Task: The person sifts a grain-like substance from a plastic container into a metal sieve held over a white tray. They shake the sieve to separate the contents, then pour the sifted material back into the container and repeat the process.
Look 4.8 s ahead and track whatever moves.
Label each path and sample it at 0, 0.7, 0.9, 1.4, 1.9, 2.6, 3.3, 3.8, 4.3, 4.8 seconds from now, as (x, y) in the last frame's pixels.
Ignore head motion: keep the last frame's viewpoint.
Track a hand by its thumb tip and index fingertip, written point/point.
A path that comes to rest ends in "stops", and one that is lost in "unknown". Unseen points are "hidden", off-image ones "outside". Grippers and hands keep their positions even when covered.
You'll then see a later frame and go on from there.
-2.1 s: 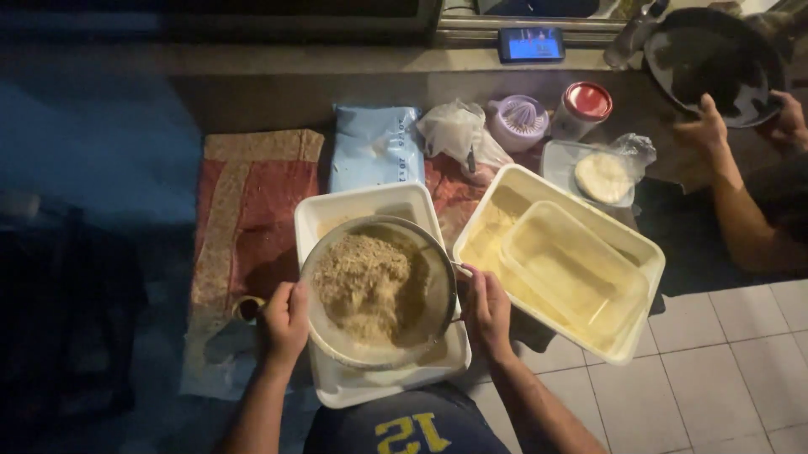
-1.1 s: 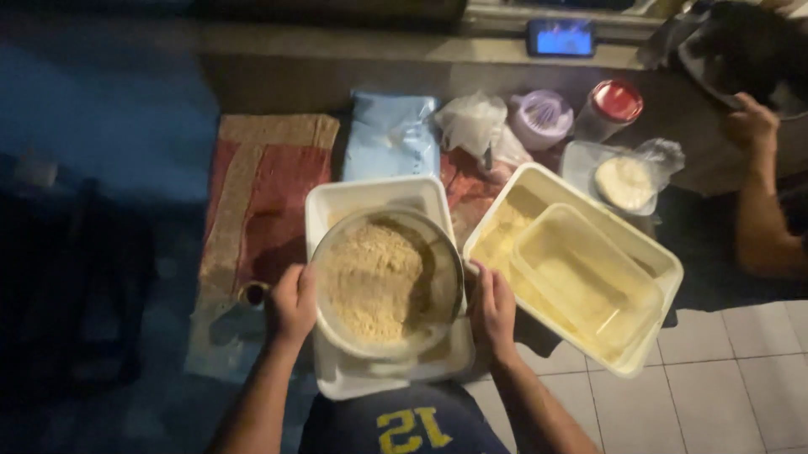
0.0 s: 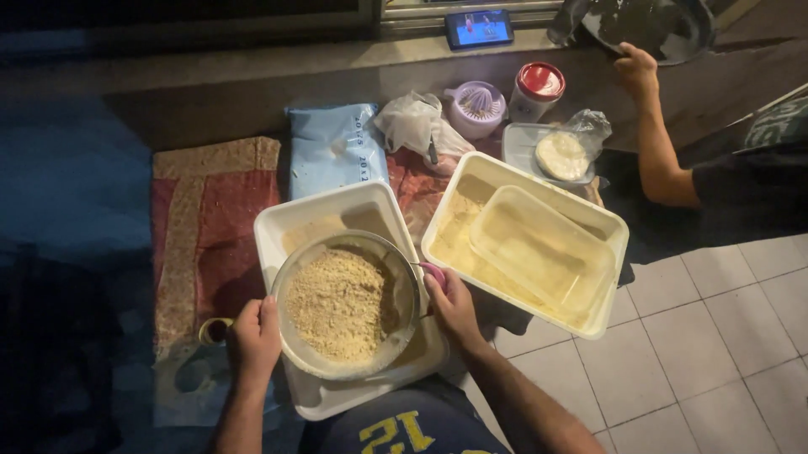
cream plastic tub with nested clear container: (525, 243) (525, 243) (525, 243) (541, 247) (389, 190) (148, 201) (175, 227) (181, 232) stops
white rectangular plastic tray: (350, 299) (350, 299) (350, 299) (350, 299) (350, 299) (368, 293) (352, 302) stops
left hand: (269, 300)/(267, 327) (279, 302)/(271, 309) (284, 292)/(275, 292) (461, 205)/(445, 204) (254, 221)/(244, 205) (101, 287)/(80, 285) (217, 324)/(210, 319) (264, 312)/(253, 347) (262, 299)/(253, 337) (257, 300)/(251, 338)
right hand: (427, 277)/(422, 266) (426, 294)/(436, 272) (563, 292)/(564, 292) (601, 331)/(599, 319) (521, 268)/(517, 265) (445, 335)/(449, 341) (425, 327)/(447, 315) (421, 305)/(437, 296) (420, 294)/(433, 300) (428, 305)/(439, 312)

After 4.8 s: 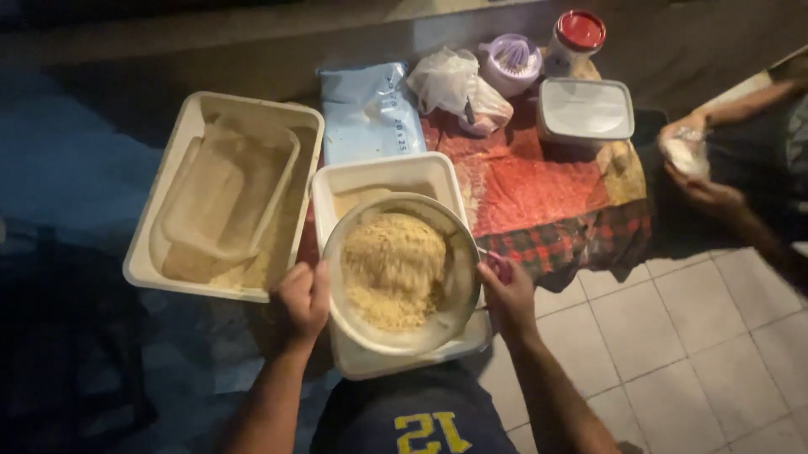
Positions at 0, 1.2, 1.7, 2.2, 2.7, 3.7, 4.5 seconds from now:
round metal sieve with pink handle: (401, 274) (404, 262) (402, 250) (399, 244) (403, 254) (404, 257) (403, 237)
left hand: (319, 262)/(315, 300) (331, 255)/(328, 287) (327, 245)/(325, 275) (325, 237)/(324, 266) (328, 243)/(323, 272) (326, 249)/(325, 279) (325, 224)/(321, 250)
right hand: (476, 265)/(487, 272) (475, 250)/(488, 257) (469, 240)/(483, 248) (467, 236)/(481, 248) (467, 237)/(479, 246) (473, 248)/(486, 258) (471, 230)/(486, 232)

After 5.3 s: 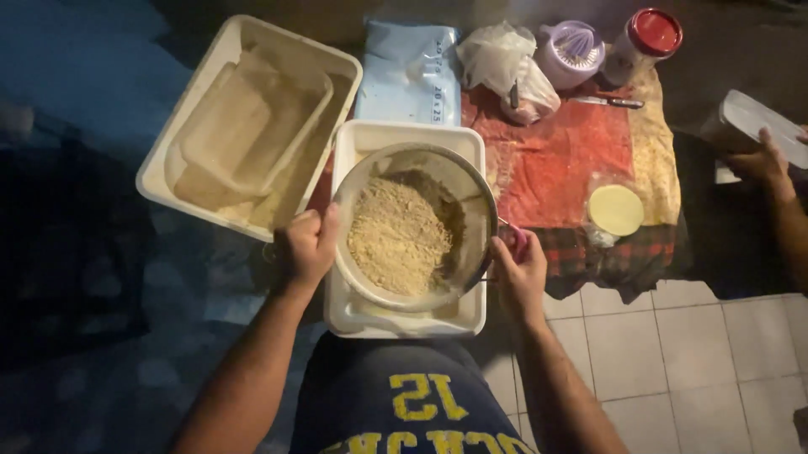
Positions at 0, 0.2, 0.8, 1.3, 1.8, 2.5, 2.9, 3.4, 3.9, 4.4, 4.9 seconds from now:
right hand: (492, 237)/(503, 237) (487, 236)/(498, 237) (484, 240)/(499, 240) (482, 236)/(497, 241) (485, 238)/(498, 241) (488, 241)/(501, 242) (481, 236)/(495, 241) (479, 237)/(491, 240) (474, 235)/(488, 240) (484, 233)/(499, 238) (488, 233)/(503, 232)

